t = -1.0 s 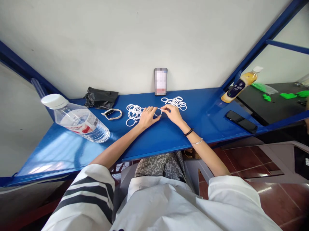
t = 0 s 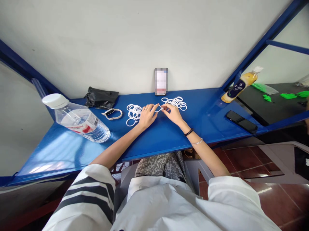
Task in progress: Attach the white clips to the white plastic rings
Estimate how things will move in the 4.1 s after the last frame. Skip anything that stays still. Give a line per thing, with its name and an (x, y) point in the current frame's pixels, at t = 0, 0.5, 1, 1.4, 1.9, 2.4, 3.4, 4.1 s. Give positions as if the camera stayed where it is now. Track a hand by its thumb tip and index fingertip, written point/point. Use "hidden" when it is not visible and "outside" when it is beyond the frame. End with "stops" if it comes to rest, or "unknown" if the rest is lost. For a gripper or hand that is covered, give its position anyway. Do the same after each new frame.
left hand: (156, 112)/(159, 104) (156, 111)/(158, 105) (156, 109)/(158, 108) (158, 111)/(161, 110) (154, 109)/(158, 108) (157, 109)/(156, 107) (159, 110)/(160, 110) (158, 108)/(158, 110)
right hand: (162, 109)/(160, 108) (163, 109)/(161, 107) (164, 109)/(162, 108) (166, 111)/(163, 110) (164, 108)/(161, 108) (163, 109)/(162, 108) (163, 107)/(161, 104) (158, 114)/(156, 114)

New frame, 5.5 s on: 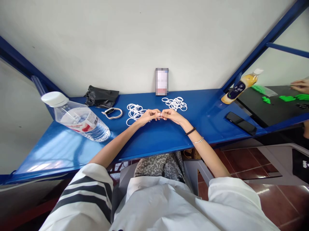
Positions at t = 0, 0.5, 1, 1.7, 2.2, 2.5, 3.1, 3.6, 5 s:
white plastic ring with clip: (160, 115) (160, 115) (160, 116) (162, 111) (160, 113) (160, 114) (159, 113) (157, 111) (159, 108)
left hand: (161, 114)/(158, 120) (162, 116)/(157, 120) (162, 116)/(156, 122) (160, 110)/(159, 116) (160, 110)/(158, 115) (161, 112)/(160, 114) (163, 116)/(161, 109) (161, 113)/(159, 107) (160, 112)/(158, 110)
right hand: (161, 115)/(163, 118) (160, 116)/(162, 119) (159, 117)/(162, 120) (162, 109)/(161, 110) (161, 111)/(157, 109) (161, 110)/(160, 110) (161, 110)/(160, 109) (161, 109)/(162, 110) (163, 107)/(164, 107)

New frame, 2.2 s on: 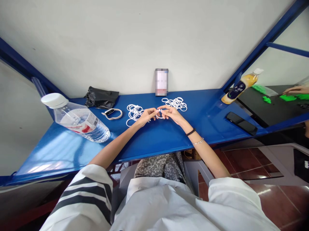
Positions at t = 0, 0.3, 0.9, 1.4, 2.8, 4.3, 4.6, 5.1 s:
white plastic ring with clip: (160, 114) (160, 114) (159, 113) (157, 111) (158, 108) (163, 107) (161, 111) (161, 111)
left hand: (160, 111)/(158, 116) (161, 112)/(160, 114) (163, 117)/(161, 109) (161, 113)/(158, 108) (160, 112)/(158, 110) (161, 114)/(163, 109) (159, 109)/(160, 111) (160, 111)/(158, 114)
right hand: (161, 111)/(157, 110) (161, 111)/(159, 110) (160, 111)/(160, 109) (161, 110)/(162, 110) (163, 108)/(164, 107) (167, 103)/(166, 103) (164, 107)/(162, 107) (164, 106)/(163, 111)

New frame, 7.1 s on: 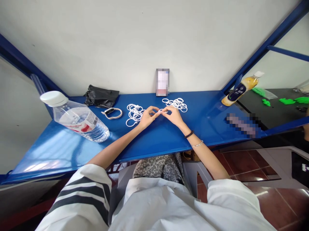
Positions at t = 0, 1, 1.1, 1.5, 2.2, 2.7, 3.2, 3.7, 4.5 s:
left hand: (162, 112)/(159, 111) (158, 111)/(158, 110) (159, 111)/(158, 110) (157, 111)/(157, 112) (156, 110)/(156, 113) (157, 111)/(158, 110) (162, 115)/(162, 111) (160, 113)/(160, 113) (159, 110)/(158, 105)
right hand: (161, 111)/(162, 114) (160, 113)/(159, 105) (160, 113)/(160, 106) (159, 115)/(159, 108) (158, 115)/(159, 109) (159, 114)/(160, 107) stops

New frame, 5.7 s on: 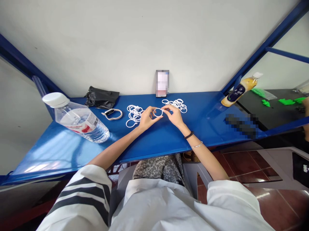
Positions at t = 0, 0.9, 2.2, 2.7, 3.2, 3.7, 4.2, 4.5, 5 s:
left hand: (163, 116)/(158, 110) (162, 116)/(159, 109) (159, 117)/(159, 107) (162, 116)/(160, 105) (162, 116)/(161, 104) (162, 116)/(160, 105) (164, 119)/(162, 110) (162, 117)/(160, 109) (159, 114)/(158, 106)
right hand: (163, 109)/(161, 110) (163, 109)/(162, 111) (158, 114)/(157, 112) (163, 108)/(161, 109) (163, 109)/(163, 112) (163, 109)/(162, 111) (159, 114)/(157, 116) (160, 112)/(158, 113) (162, 108)/(161, 111)

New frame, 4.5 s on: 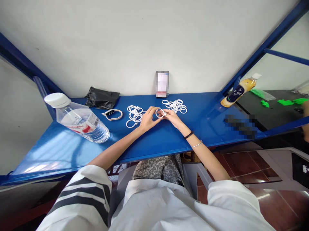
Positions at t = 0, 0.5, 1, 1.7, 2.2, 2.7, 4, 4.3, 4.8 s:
left hand: (162, 117)/(160, 109) (159, 114)/(158, 106) (158, 113)/(157, 110) (162, 116)/(155, 105) (160, 114)/(157, 107) (159, 115)/(157, 106) (160, 114)/(158, 108) (158, 112)/(158, 114) (156, 110)/(156, 115)
right hand: (160, 112)/(158, 114) (162, 109)/(161, 111) (162, 110)/(161, 109) (162, 109)/(161, 108) (162, 110)/(160, 108) stops

